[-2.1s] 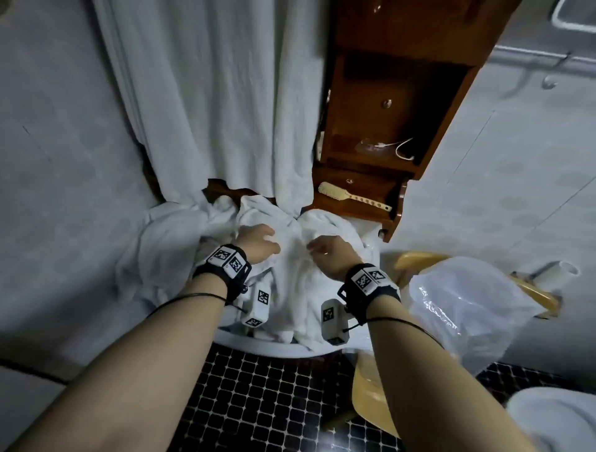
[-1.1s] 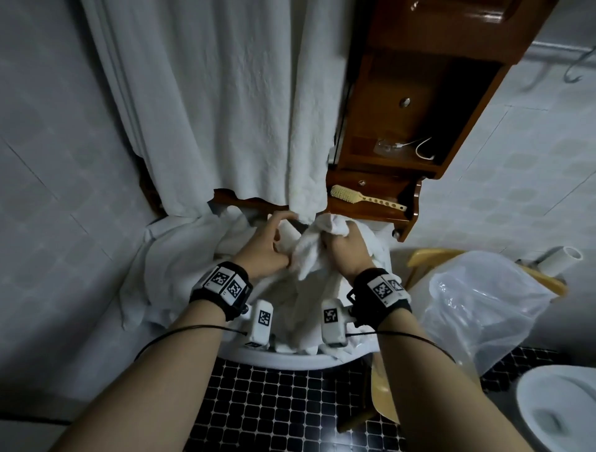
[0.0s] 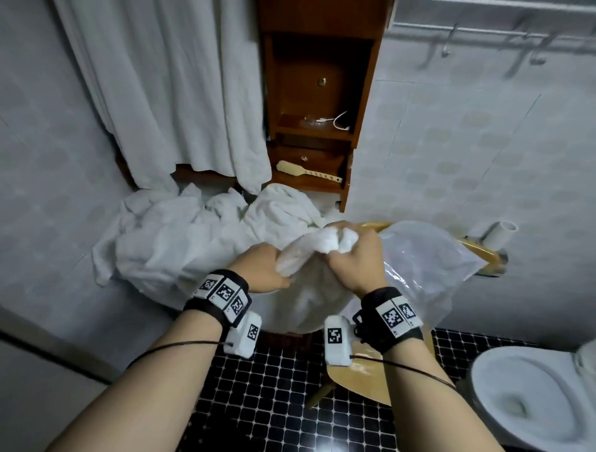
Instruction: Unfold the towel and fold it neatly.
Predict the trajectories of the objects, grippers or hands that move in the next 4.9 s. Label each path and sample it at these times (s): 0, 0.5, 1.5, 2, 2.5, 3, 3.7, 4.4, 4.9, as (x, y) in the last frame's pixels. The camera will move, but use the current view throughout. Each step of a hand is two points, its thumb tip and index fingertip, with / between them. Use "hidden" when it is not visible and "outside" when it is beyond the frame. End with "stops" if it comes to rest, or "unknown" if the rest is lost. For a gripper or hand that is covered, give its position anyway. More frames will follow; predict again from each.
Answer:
white towel: (303, 284) (338, 289) (348, 324) (326, 364) (334, 356) (353, 331) (329, 362) (329, 351) (329, 346)
left hand: (295, 282)/(279, 278) (318, 255)/(296, 254) (294, 318)/(296, 312) (361, 290)/(354, 294) (305, 319)/(278, 319) (281, 281)/(278, 281) (330, 256)/(309, 282) (324, 272)/(322, 286) (300, 250)/(302, 260)
right hand: (327, 249)/(325, 240) (363, 261)/(383, 224) (402, 281)/(407, 280) (324, 319)/(327, 288) (393, 289)/(391, 283) (429, 309)/(426, 304) (384, 276)/(368, 302) (354, 295)/(350, 292) (359, 303)/(363, 302)

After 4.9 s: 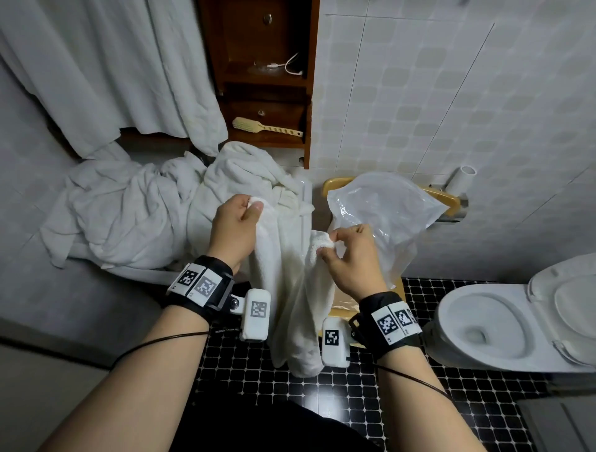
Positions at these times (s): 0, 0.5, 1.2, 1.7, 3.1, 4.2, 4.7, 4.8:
white towel: (293, 294) (278, 293) (292, 302) (283, 306) (289, 302) (287, 298) (280, 268) (280, 263)
left hand: (257, 203)/(261, 213) (260, 211)/(260, 219) (287, 222)/(292, 231) (284, 232)/(290, 236) (286, 206)/(304, 211) (280, 180)/(281, 188) (257, 164)/(268, 170) (260, 162)/(270, 169)
right hand: (321, 250)/(325, 248) (301, 232)/(295, 236) (297, 227)/(304, 234) (290, 272)/(290, 256) (282, 251)/(297, 253) (306, 259)/(328, 275) (300, 261)/(313, 258) (302, 261)/(302, 255)

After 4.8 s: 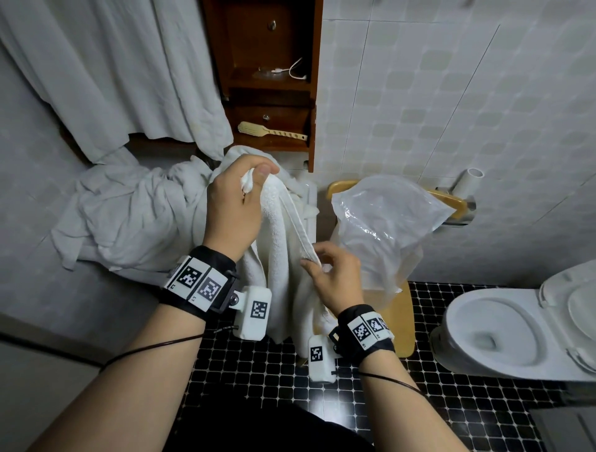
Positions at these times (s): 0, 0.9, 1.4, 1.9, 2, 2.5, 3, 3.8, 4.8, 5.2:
white towel: (282, 266) (276, 278) (291, 280) (296, 293) (298, 301) (301, 301) (282, 299) (269, 300) (272, 285) (265, 294)
left hand: (261, 165)/(272, 172) (236, 159)/(249, 171) (250, 217)/(260, 211) (278, 293)/(269, 273) (302, 270)/(295, 251) (299, 235)/(312, 239) (285, 235)/(294, 226) (275, 236)/(283, 227) (270, 213)/(276, 206) (273, 228)/(281, 218)
right hand: (305, 264)/(305, 258) (304, 271)/(307, 279) (347, 258)/(345, 259) (316, 240)/(310, 232) (310, 242)/(303, 233) (309, 240)/(322, 236) (293, 252)/(296, 251) (291, 272)/(283, 260) (302, 262)/(291, 250) (289, 254)/(292, 259)

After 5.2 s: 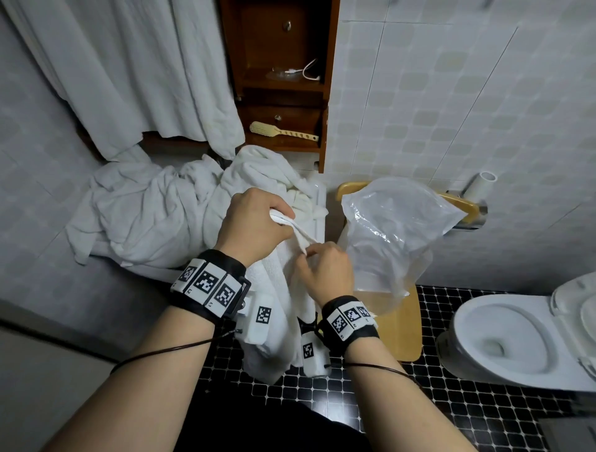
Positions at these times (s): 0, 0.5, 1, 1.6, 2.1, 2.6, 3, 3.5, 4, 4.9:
white towel: (277, 294) (279, 285) (286, 272) (289, 270) (290, 273) (303, 287) (313, 285) (291, 290) (285, 271) (233, 263)
left hand: (286, 228)/(294, 218) (290, 215)/(296, 208) (266, 204)/(272, 194) (262, 199)/(268, 189) (242, 218)/(242, 211) (280, 262)/(284, 249) (301, 233)/(321, 232) (253, 202)/(252, 215) (255, 219)/(255, 215) (217, 191)/(213, 194)
right hand: (300, 254)/(303, 259) (288, 262)/(302, 268) (331, 252)/(333, 255) (313, 277)/(328, 282) (345, 238)/(340, 232) (327, 227)/(309, 215) (328, 224)/(317, 212) (322, 265)/(341, 277) (338, 249)/(331, 254) (283, 198)/(294, 204)

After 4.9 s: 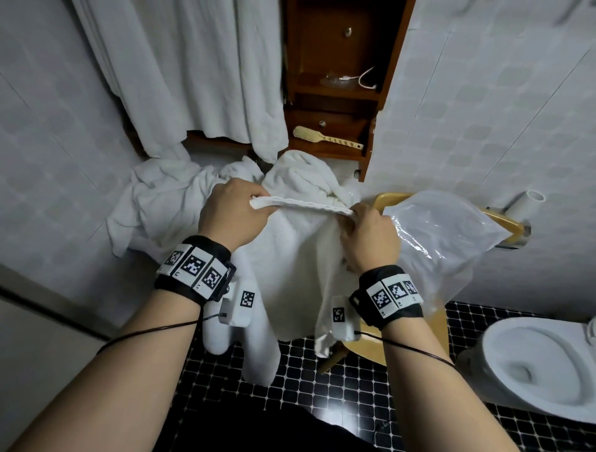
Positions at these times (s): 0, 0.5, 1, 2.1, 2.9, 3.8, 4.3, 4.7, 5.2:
white towel: (289, 275) (250, 250) (231, 255) (220, 263) (238, 270) (225, 264) (229, 271) (227, 271) (254, 283)
left hand: (280, 202)/(275, 204) (221, 189)/(203, 206) (236, 238)/(222, 249) (196, 208)/(218, 200) (176, 199)/(203, 195) (168, 197)/(192, 195) (179, 197)/(189, 202) (177, 227)/(180, 229) (244, 232)/(245, 232)
right hand: (342, 211)/(351, 218) (298, 207)/(308, 219) (241, 191)/(236, 180) (215, 242)/(239, 246) (270, 258)/(256, 240) (256, 239)/(253, 230) (255, 229)/(269, 236) (245, 226)/(268, 241) (238, 217)/(259, 229)

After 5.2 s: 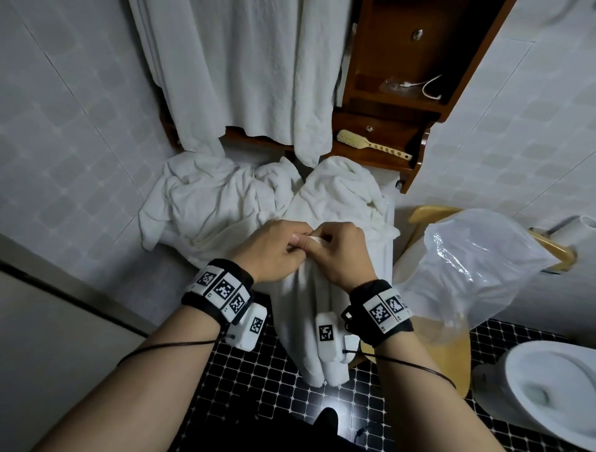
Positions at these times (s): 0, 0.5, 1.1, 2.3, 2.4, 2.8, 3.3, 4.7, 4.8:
white towel: (305, 308) (297, 310) (309, 297) (299, 297) (298, 296) (306, 303) (313, 287) (259, 282) (242, 277)
left hand: (296, 252)/(297, 252) (296, 247)/(296, 255) (269, 252)/(294, 255) (298, 266)/(310, 258) (296, 271)/(313, 255) (293, 282)/(297, 243) (302, 267)/(282, 262) (259, 245)/(257, 223) (245, 242)/(243, 218)
right hand: (292, 236)/(312, 249) (338, 289)/(342, 293) (353, 281)/(347, 286) (300, 267)/(304, 238) (307, 267)/(311, 234) (310, 260)/(312, 245) (336, 235)/(347, 225) (270, 217)/(272, 203) (251, 208)/(260, 195)

